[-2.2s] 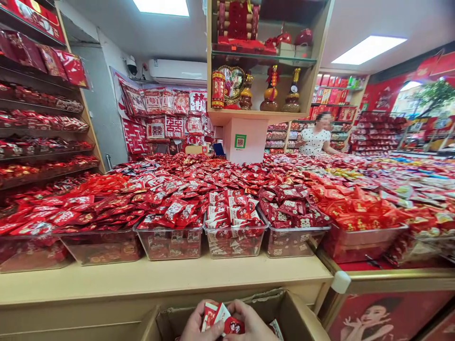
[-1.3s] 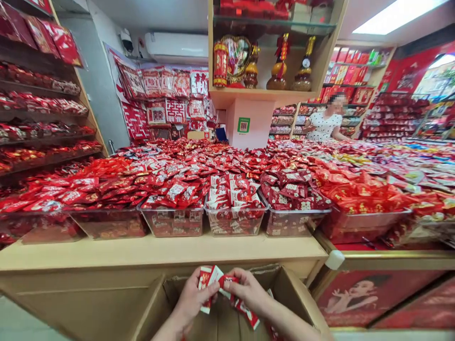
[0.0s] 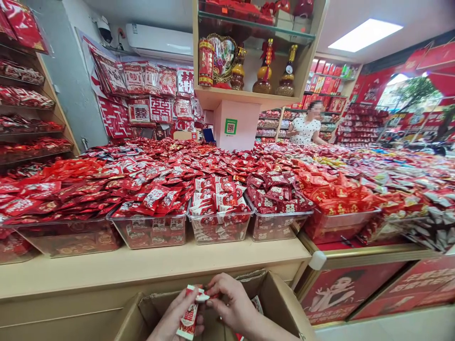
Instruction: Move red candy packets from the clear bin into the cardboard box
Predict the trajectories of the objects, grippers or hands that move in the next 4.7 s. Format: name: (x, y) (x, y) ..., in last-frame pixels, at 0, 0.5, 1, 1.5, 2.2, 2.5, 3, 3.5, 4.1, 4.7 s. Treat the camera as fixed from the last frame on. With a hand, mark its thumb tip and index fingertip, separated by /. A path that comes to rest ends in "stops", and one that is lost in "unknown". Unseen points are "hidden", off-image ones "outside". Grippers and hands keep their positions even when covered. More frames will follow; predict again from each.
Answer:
red candy packet with white ends: (188, 317) (184, 298) (187, 303) (185, 303) (187, 313) (190, 313) (198, 313) (199, 312) (201, 300) (199, 285)
red and white cartoon candy packet: (201, 295) (206, 294) (208, 301) (209, 292) (229, 187) (229, 188) hidden hidden hidden hidden
left hand: (196, 290)/(204, 290) (200, 295)/(195, 281) (201, 295)/(197, 284) (194, 287)/(196, 281) (200, 296)/(198, 295) (203, 299)/(201, 297) (204, 304)/(204, 281) (206, 299)/(207, 301) (199, 290)/(203, 284) (200, 287)/(197, 277)
right hand: (210, 304)/(208, 302) (211, 297)/(213, 279) (208, 308)/(211, 294) (212, 296)/(212, 290) (230, 190)/(229, 185) (235, 185)/(231, 182) (203, 306)/(202, 297) (206, 297)/(209, 302) (212, 285)/(215, 290) (223, 298)/(212, 276)

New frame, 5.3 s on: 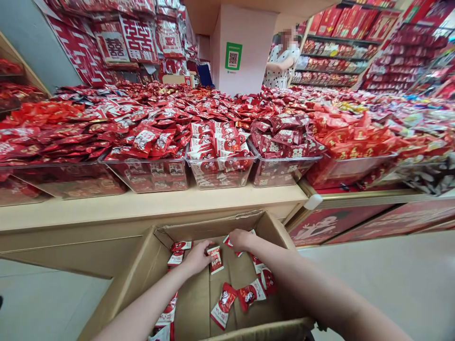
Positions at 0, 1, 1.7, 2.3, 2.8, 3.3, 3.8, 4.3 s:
red and white cartoon candy packet: (232, 243) (213, 225) (204, 223) (199, 237) (200, 225) (198, 229) (187, 108) (189, 126)
left hand: (214, 258)/(217, 245) (211, 235)/(215, 226) (201, 223)/(204, 223) (207, 230)/(206, 222) (200, 223)/(202, 228) (200, 224)/(202, 224) (199, 226)/(200, 226) (205, 237)/(207, 237)
right hand: (235, 250)/(231, 247) (214, 231)/(214, 225) (209, 221)/(206, 227) (207, 228)/(205, 225) (210, 219)/(212, 222) (201, 237)/(200, 224) (207, 124)/(199, 123) (206, 132)/(202, 133)

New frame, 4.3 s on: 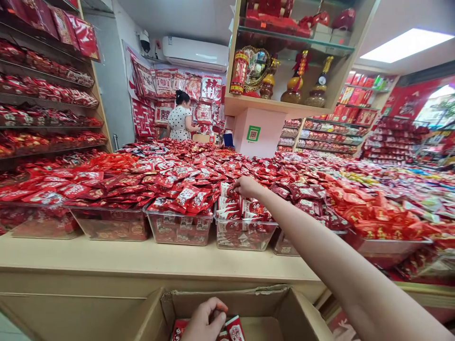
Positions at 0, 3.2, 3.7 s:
red and white cartoon candy packet: hidden (220, 303) (223, 291)
left hand: (225, 315)/(227, 315) outside/(237, 321) (228, 298)/(230, 290)
right hand: (238, 191)/(234, 190) (232, 290)/(235, 289) (236, 291)/(240, 292)

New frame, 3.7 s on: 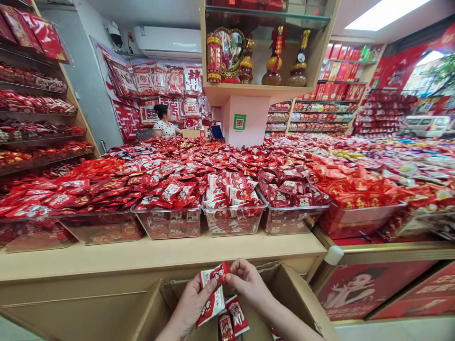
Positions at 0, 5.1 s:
red and white cartoon candy packet: (215, 276) (219, 302)
left hand: (219, 281)/(222, 274) (226, 298)/(226, 297)

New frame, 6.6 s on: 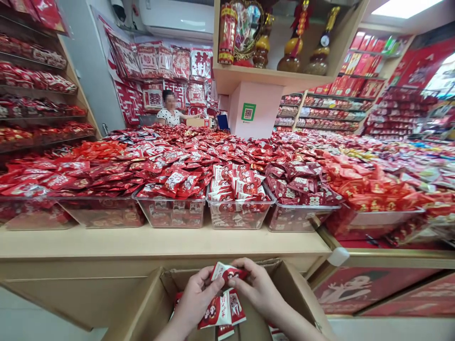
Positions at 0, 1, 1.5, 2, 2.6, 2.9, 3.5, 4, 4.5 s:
red and white cartoon candy packet: (227, 275) (221, 176) hidden hidden hidden hidden hidden hidden hidden
red and white printed candy packet: hidden hidden hidden hidden (222, 272) (223, 277) (220, 293) (221, 285) (216, 288)
left hand: (223, 278)/(227, 271) (221, 286)/(222, 284) (222, 285)/(221, 284) (219, 280)/(220, 279) (221, 274)/(223, 271) (219, 273)/(224, 272) (224, 282)/(221, 273) (227, 286)/(227, 278) (227, 295)/(224, 269)
right hand: (232, 277)/(231, 266) (226, 180)/(222, 172) (322, 258)/(281, 227) (234, 298)/(229, 273) (228, 275)/(226, 269) (232, 274)/(228, 275) (225, 280)/(224, 271) (244, 252)/(232, 261) (217, 298)/(207, 275)

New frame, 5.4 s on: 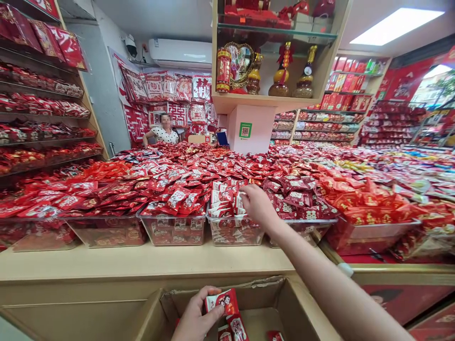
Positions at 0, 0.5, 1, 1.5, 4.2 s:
right hand: (244, 195)/(238, 193) (236, 186)/(231, 187) (223, 198)/(217, 196) (233, 319)/(223, 298) unknown

